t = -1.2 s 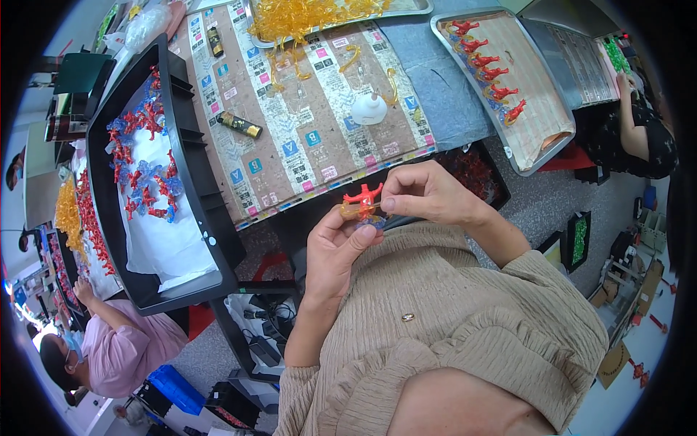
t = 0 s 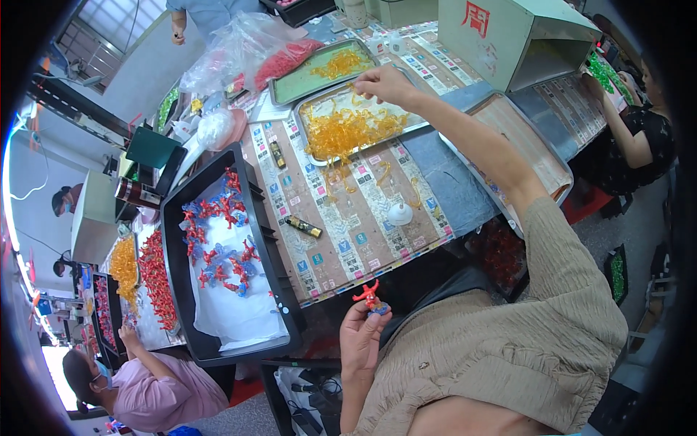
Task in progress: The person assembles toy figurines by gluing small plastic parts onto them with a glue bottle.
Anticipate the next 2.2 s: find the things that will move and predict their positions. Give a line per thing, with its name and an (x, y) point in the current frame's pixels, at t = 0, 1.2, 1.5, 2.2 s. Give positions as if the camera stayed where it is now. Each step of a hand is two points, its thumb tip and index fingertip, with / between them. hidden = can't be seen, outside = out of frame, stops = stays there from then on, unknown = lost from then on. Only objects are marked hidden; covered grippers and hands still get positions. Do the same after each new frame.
small translucent yellow plastic part: (355, 96) (383, 177) (416, 185) (427, 203)
right hand: (357, 85)/(357, 89) (389, 173)/(388, 169) (423, 180)/(428, 177) (430, 197)/(424, 185)

